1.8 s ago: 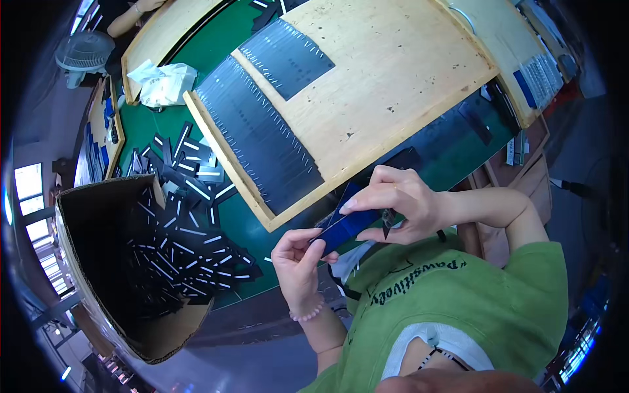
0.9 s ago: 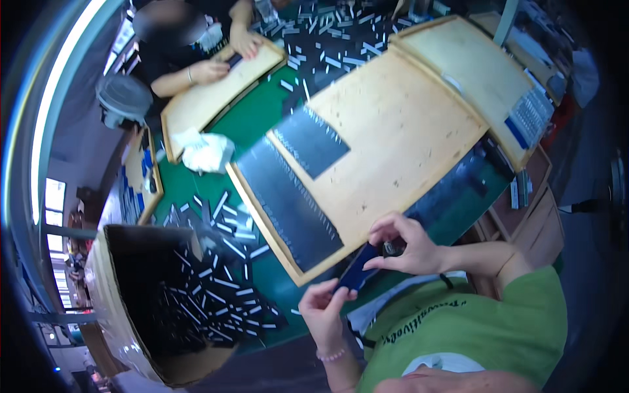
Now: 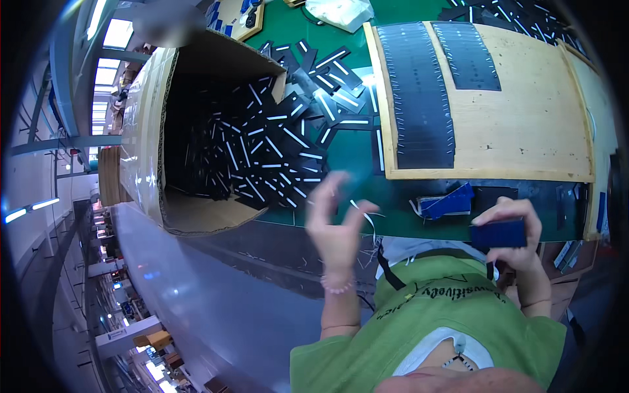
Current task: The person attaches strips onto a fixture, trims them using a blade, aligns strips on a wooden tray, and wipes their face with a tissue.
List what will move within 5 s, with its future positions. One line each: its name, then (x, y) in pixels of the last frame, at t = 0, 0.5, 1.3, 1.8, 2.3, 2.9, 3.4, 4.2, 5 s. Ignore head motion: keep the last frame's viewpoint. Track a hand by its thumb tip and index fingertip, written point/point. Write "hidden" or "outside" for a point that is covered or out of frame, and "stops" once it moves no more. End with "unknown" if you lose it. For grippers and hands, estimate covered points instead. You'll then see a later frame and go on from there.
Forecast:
small metal blade tool: hidden hidden (503, 218) hidden hidden (510, 206) (492, 230) (498, 235) (503, 232)
black card with blue strip attached: (497, 234) (487, 227) (496, 202) hidden hidden hidden hidden hidden hidden
black backing card: (353, 122) (353, 122) (357, 135) (430, 196) (437, 183) (426, 178) (457, 195) (473, 204) (473, 204)
blue segmented strip: hidden hidden hidden (437, 207) (437, 207) (437, 207) (436, 214) (436, 221) (449, 219)
left hand: (373, 203)/(338, 175) (353, 163)/(355, 146) (355, 138)/(346, 128) (372, 199)/(382, 189) (382, 179)/(396, 168) (379, 188)/(382, 174) (404, 185)/(424, 192) (420, 196)/(428, 196) (426, 198)/(434, 197)
right hand: (481, 268)/(495, 213) (471, 248)/(487, 212) (497, 217)/(500, 198) (483, 230)/(496, 218) (446, 252)/(447, 239) (465, 243)/(463, 238) (463, 224)/(485, 204) (462, 230)/(488, 206) (467, 230)/(490, 201)

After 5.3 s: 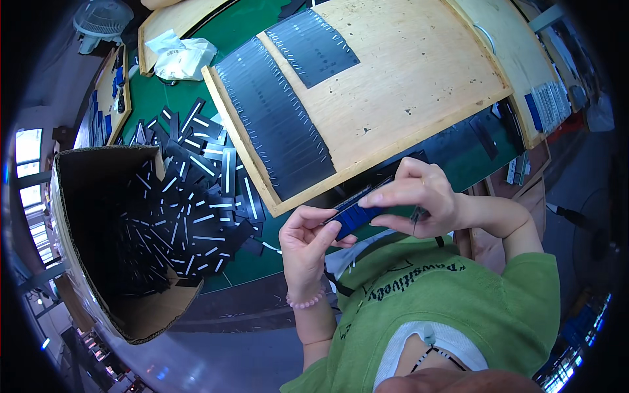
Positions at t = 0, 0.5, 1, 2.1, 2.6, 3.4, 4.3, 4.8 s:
small metal blade tool: (416, 216) (415, 191) (414, 169) hidden hidden hidden hidden (378, 217)
black backing card: (355, 208) (356, 198) (355, 198) (403, 168) hidden hidden hidden hidden
blue segmented strip: (358, 213) (355, 202) (352, 201) hidden hidden hidden hidden hidden
black backing card: hidden (241, 235) (241, 235) (243, 231) (342, 230) (341, 221) (287, 209) (294, 209)
left hand: (333, 223)/(330, 211) (333, 220)/(323, 209) (335, 223)/(320, 214) (239, 243)/(234, 231) (319, 225)/(325, 216) (333, 219)/(338, 214) (245, 225)/(254, 209) (250, 227)/(259, 213)
right hand: (376, 222)/(377, 200) (382, 221)/(372, 221) (376, 191)/(379, 169) (412, 185)/(403, 167) (374, 233)/(362, 226) (360, 234)/(352, 226) (372, 208)/(361, 189) (369, 213)/(351, 199)

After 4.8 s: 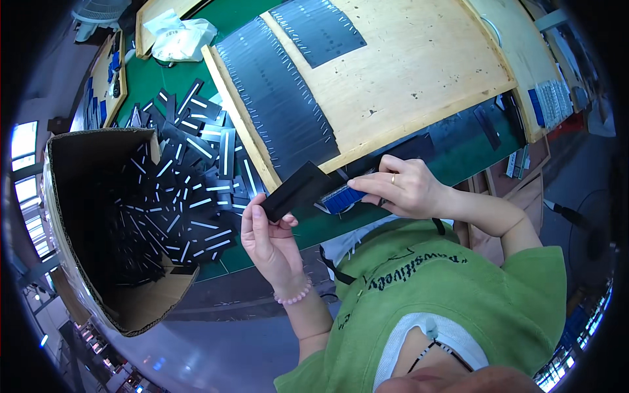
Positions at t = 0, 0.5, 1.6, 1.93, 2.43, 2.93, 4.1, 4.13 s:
black backing card: (294, 192) (271, 190) (254, 182) (241, 181) (230, 168) (226, 166) (357, 220) (358, 222)
left hand: (248, 210)/(257, 195) (235, 210)/(240, 196) (223, 195)/(232, 185) (223, 189)/(231, 180) (215, 181)/(223, 170) (214, 182)/(221, 169) (356, 240)/(356, 234) (357, 240)/(358, 234)
right hand: (372, 198)/(354, 183) (375, 210)/(364, 178) (394, 136)/(405, 125) (391, 126)/(404, 117) (377, 128)/(382, 120) (383, 131)/(392, 127) (371, 203)/(361, 186) (370, 204)/(360, 188)

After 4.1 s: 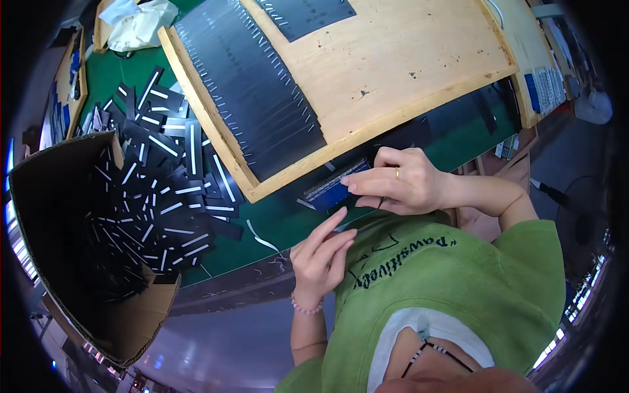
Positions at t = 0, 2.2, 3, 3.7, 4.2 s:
small metal blade tool: (381, 202) (377, 212) (398, 219) (422, 228) (416, 205)
black backing card: (352, 220) (354, 221) (358, 220) (323, 197) (347, 205)
blue segmented strip: (335, 192) (339, 191) (340, 191) (348, 226) (354, 209)
left hand: (350, 237)/(351, 232) (342, 225)/(345, 219) (345, 226)/(347, 220) (284, 221)/(285, 207) (282, 214)/(317, 204)
right hand: (364, 199)/(354, 185) (355, 199)/(348, 193) (358, 199)/(348, 190) (377, 229)/(382, 215) (374, 220)/(375, 186)

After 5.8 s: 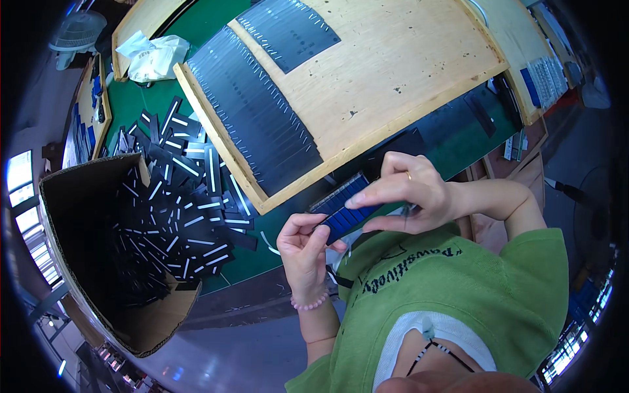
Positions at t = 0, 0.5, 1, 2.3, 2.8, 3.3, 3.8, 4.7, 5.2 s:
small metal blade tool: (407, 210) (404, 191) (401, 174) hidden hidden (412, 164) (407, 221) (406, 212) (405, 211)
black backing card: (346, 216) (345, 200) (341, 205) hidden hidden hidden hidden hidden hidden
blue segmented strip: (348, 219) (347, 202) (342, 206) hidden hidden hidden hidden hidden hidden
black backing card: hidden hidden hidden (305, 233) (298, 207) (296, 204) (339, 210) (341, 216) (347, 219)
blue segmented strip: (339, 197) (339, 197) (339, 197) (339, 197) (339, 197) (340, 199) (349, 228) stops
left hand: (322, 226)/(319, 216) (324, 225)/(313, 215) (325, 227)/(312, 224) (262, 245)/(272, 234) (261, 228)/(269, 215) (265, 233)/(259, 217) (289, 224)/(307, 214) (293, 226)/(315, 216) (310, 225)/(315, 215)
right hand: (368, 228)/(360, 197) (361, 238)/(354, 233) (365, 199)/(365, 187) (390, 202)/(392, 183) (369, 236)/(367, 227) (374, 216)/(372, 218) (374, 228)/(385, 211) (370, 228)/(384, 204) (365, 233)/(372, 204)

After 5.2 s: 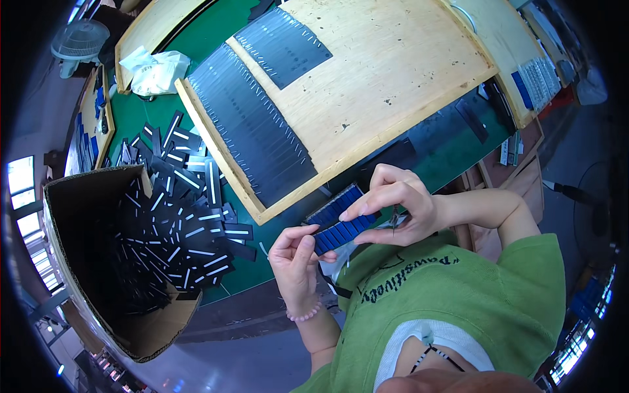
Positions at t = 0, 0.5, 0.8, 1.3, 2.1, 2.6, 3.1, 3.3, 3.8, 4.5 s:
small metal blade tool: (396, 218) (393, 216) (395, 237) (391, 191) (380, 198) (380, 201) (393, 242) (393, 221) (391, 175) hidden
black backing card: (341, 228) (342, 224) (342, 222) (331, 216) (325, 222) (327, 226) (326, 204) (327, 205) (332, 214) (383, 180)
blue segmented strip: (344, 233) (344, 229) (344, 224) (333, 217) (327, 224) (329, 227) (328, 206) (329, 206) (333, 215) hidden
left hand: (306, 235)/(311, 225) (306, 236)/(309, 228) (315, 238)/(309, 230) (318, 242)/(302, 232) (334, 224)/(321, 218) (338, 228)/(320, 218) (313, 231)/(297, 217) (308, 233)/(297, 218) (315, 230)/(293, 221) (215, 200)/(201, 203)
right hand: (359, 241)/(363, 212) (361, 235)/(363, 207) (364, 232)/(362, 231) (360, 216)/(364, 171) (354, 219)/(340, 187) (354, 221)/(343, 191) (357, 241)/(360, 225) (349, 248)/(335, 234) (360, 192)/(358, 188) (394, 189)/(387, 165)

